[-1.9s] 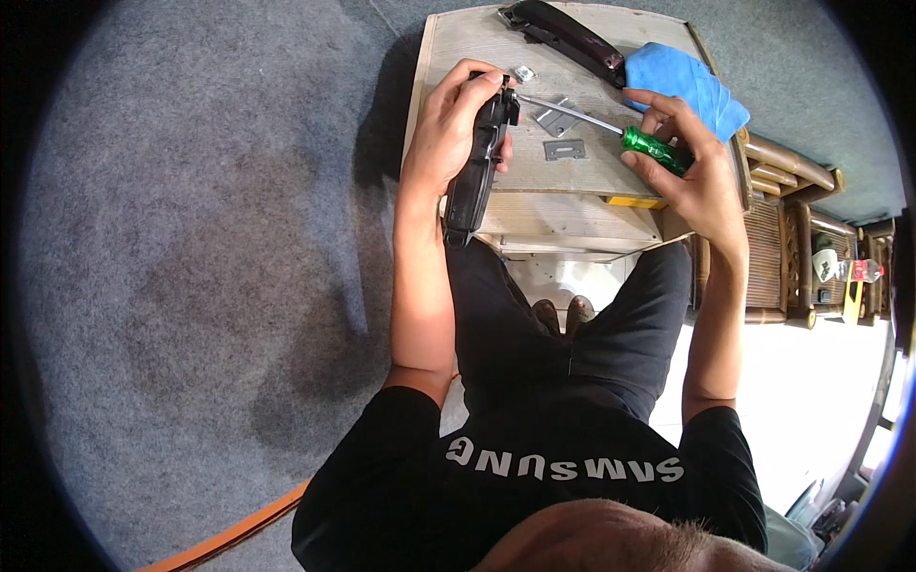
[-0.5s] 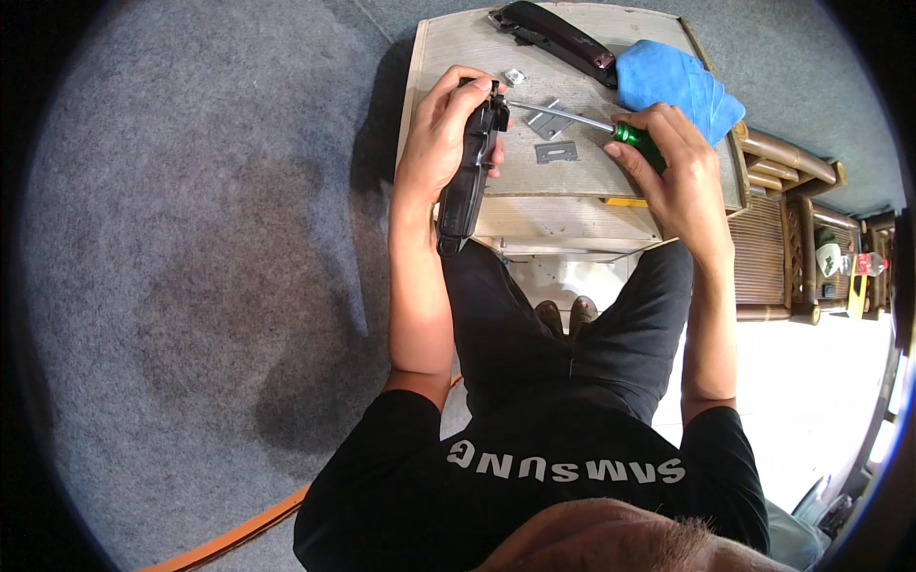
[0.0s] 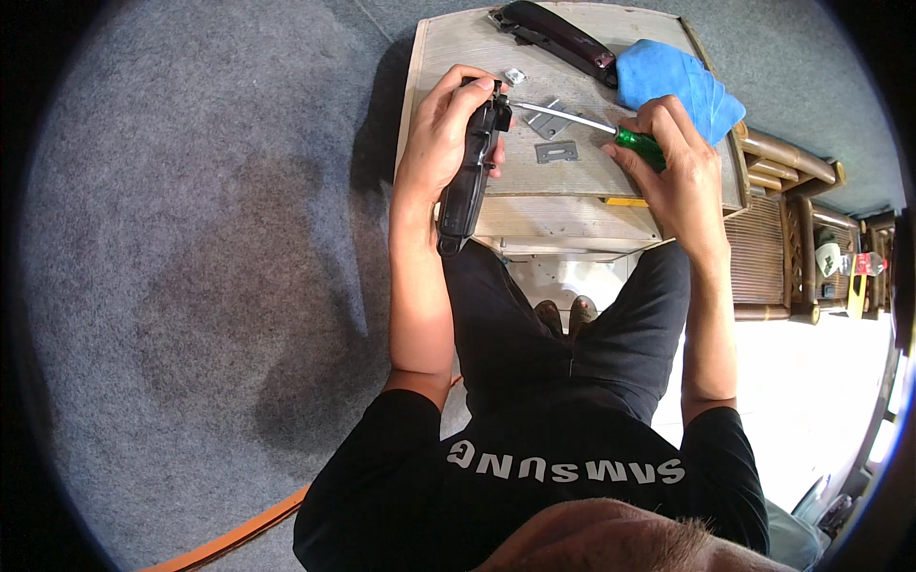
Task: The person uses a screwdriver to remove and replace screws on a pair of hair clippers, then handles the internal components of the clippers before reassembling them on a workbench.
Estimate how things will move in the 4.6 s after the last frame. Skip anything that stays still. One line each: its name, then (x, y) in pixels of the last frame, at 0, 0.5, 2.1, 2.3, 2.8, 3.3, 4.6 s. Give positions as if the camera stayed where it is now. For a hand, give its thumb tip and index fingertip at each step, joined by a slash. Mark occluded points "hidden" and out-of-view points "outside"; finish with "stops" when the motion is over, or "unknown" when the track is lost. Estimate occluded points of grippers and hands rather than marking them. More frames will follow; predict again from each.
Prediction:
green-handled screwdriver: (620, 134) (620, 135) (539, 100) (542, 99) (541, 101) (568, 69) (538, 35)
small black clipper lever: (504, 116) hidden hidden hidden hidden (561, 120) hidden
right hand: (612, 150)/(630, 127) (609, 147)/(630, 126) (498, 113)/(520, 104) (505, 113)/(524, 106) (514, 117)/(530, 107) (555, 82)/(572, 70) (531, 57)/(544, 51)

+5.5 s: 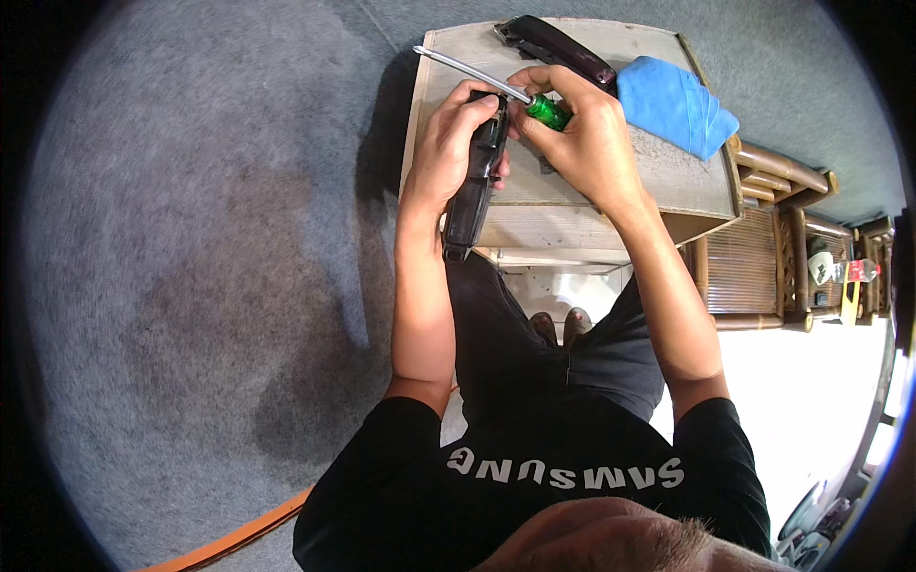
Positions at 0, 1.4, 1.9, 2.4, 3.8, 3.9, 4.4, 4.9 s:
black hair clipper with open head: (475, 174) (472, 179) (474, 180) (475, 183) (478, 184) (481, 183) (492, 191) (493, 193)
green-handled screwdriver: (532, 103) (551, 90) (561, 87) (548, 98) (577, 75) (588, 72) (606, 113) (585, 142)
left hand: (488, 102)/(506, 105) (496, 102)/(512, 107) (501, 113)/(515, 109) (511, 121)/(517, 108) (508, 128)/(489, 94) (507, 125)/(481, 92) (527, 153)/(492, 103) (530, 154)/(492, 101)
right hand: (518, 118)/(522, 82) (511, 105)/(509, 100) (514, 102)/(511, 88) (512, 118)/(507, 96) (539, 81)/(534, 85) (543, 79)/(534, 84) (537, 120)/(533, 105) (529, 139)/(522, 121)

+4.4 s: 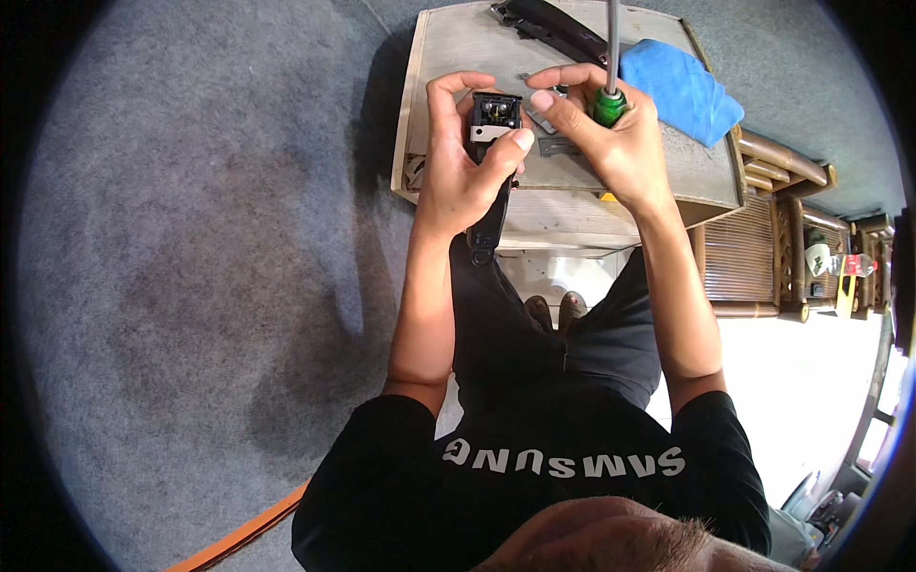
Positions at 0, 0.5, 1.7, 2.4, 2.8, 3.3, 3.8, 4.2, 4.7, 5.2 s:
black hair clipper with open head: (491, 174) (492, 176) (491, 178) (492, 180) (490, 180) (493, 177) (494, 177) (492, 179) (497, 177) (497, 145)
green-handled screwdriver: (611, 96) (589, 125) (541, 88) (525, 100) (536, 94) (541, 86) (525, 61) (527, 74) (565, 58) (558, 98)
left hand: (528, 134)/(491, 83) (531, 136)/(491, 81) (537, 141)/(503, 88) (533, 139)/(499, 86) (533, 138)/(499, 76) (540, 139)/(502, 81) (538, 139)/(507, 82) (534, 140)/(503, 82) (534, 137)/(492, 79) (473, 87)/(463, 61)
right hand: (539, 101)/(534, 85) (530, 120)/(523, 102) (515, 106)/(514, 85) (520, 115)/(501, 85) (514, 118)/(512, 100) (520, 118)/(526, 100) (510, 105)/(517, 91) (506, 118)/(510, 104) (522, 84)/(525, 83) (497, 126)/(534, 119)

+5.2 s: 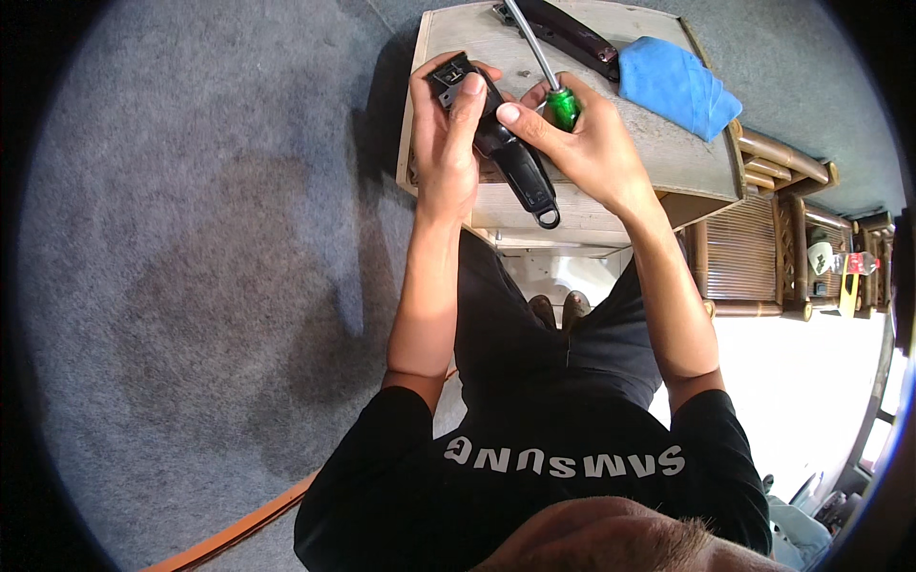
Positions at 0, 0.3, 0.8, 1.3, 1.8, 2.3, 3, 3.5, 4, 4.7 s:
black hair clipper with open head: (499, 140) (517, 157) (556, 295) (573, 330) (568, 313) (557, 327) (559, 327) (551, 312) (549, 317) (555, 306)
green-handled screwdriver: (558, 94) (541, 116) (593, 275) (601, 303) (591, 300) (572, 307) (575, 307) (573, 294) (600, 292) (598, 292)
left hand: (476, 83)/(466, 58) (487, 103)/(478, 68) (549, 263)/(545, 229) (554, 286)/(581, 271) (555, 276)/(544, 265) (545, 293)/(532, 293) (550, 289)/(546, 283) (538, 277)/(559, 269) (551, 290)/(546, 283) (572, 306)/(549, 272)
right hand: (499, 121)/(535, 115) (491, 145)/(543, 153) (549, 276)/(557, 276) (570, 311)/(573, 319) (556, 303)/(577, 293) (546, 309)/(563, 313) (551, 308)/(556, 312) (549, 296)/(560, 299) (570, 286)/(573, 279) (571, 284)/(581, 278)

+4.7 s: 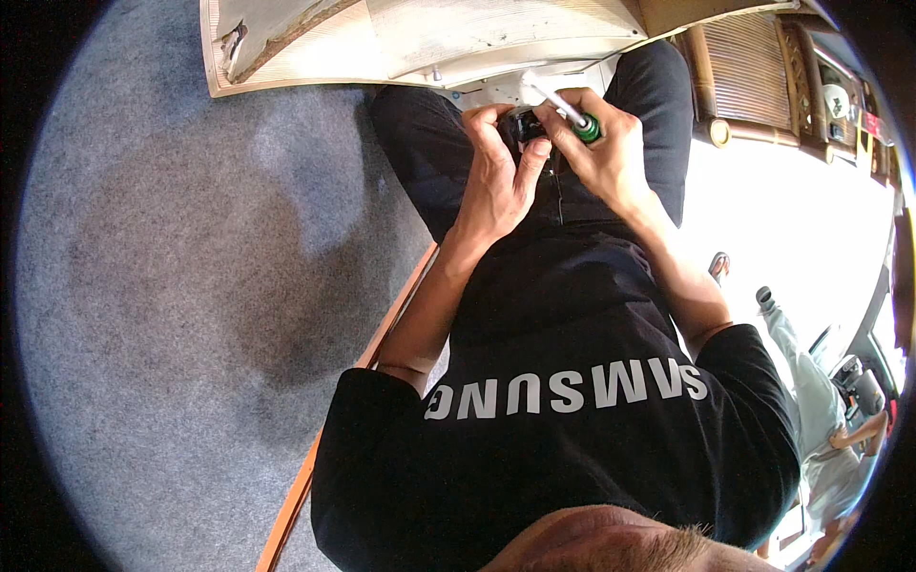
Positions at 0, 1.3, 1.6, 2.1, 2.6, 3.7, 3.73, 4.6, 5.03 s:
green-handled screwdriver: (582, 123) (583, 167) (598, 195) (588, 193) (576, 187) (592, 175) (594, 176) (597, 144) (603, 138)
left hand: (550, 148)/(506, 108) (532, 142)/(504, 101) (543, 164)/(510, 103) (555, 172)/(515, 103) (554, 167)/(513, 103) (531, 169)/(521, 113) (529, 168)/(523, 114) (527, 142)/(529, 111) (538, 142)/(524, 104)
right hand: (540, 118)/(554, 106) (544, 154)/(553, 139) (565, 173)/(559, 154) (570, 170)/(567, 150) (571, 168)/(572, 159) (562, 183)/(554, 161) (562, 183)/(555, 161) (551, 163)/(564, 153) (553, 146)/(569, 138)

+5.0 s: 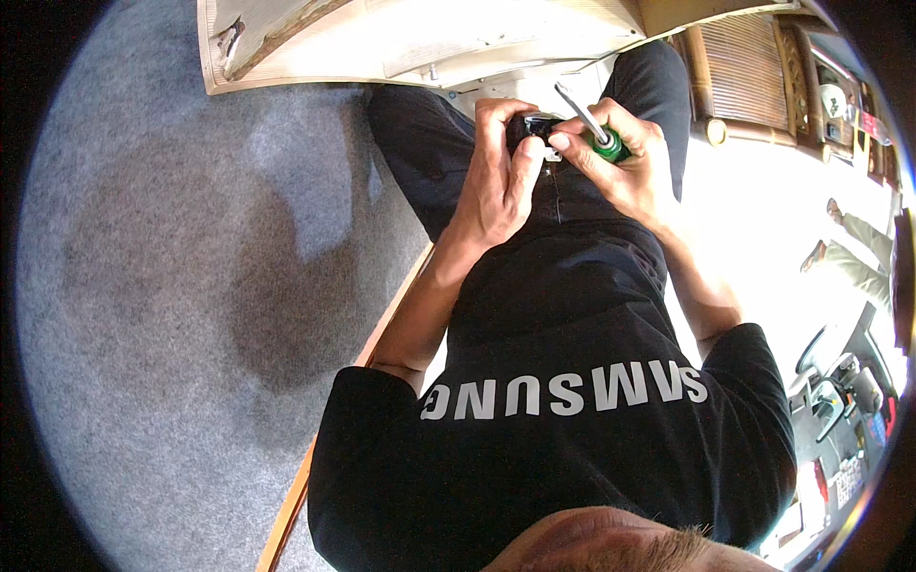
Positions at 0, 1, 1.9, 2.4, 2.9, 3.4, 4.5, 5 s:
black hair clipper with open head: (531, 150) (533, 154) (520, 157) (517, 162) (503, 157) (502, 160) (499, 165) (489, 150)
green-handled screwdriver: (603, 137) (593, 103) (600, 112) (597, 99) (619, 86) (783, 78) hidden (674, 23)
small black clipper lever: hidden hidden hidden hidden hidden hidden outside (560, 17)
left hand: (538, 140)/(523, 103) (521, 128)/(524, 103) (474, 112)/(510, 105) (474, 106)/(528, 117) (435, 94)/(509, 103) (445, 100)/(510, 108) (444, 108)/(509, 116) (426, 97)/(504, 98)
right hand: (553, 145)/(568, 137) (543, 116)/(544, 99) (546, 133)/(545, 86) (554, 123)/(546, 105) (607, 131)/(596, 116) (696, 41)/(713, 56) unknown

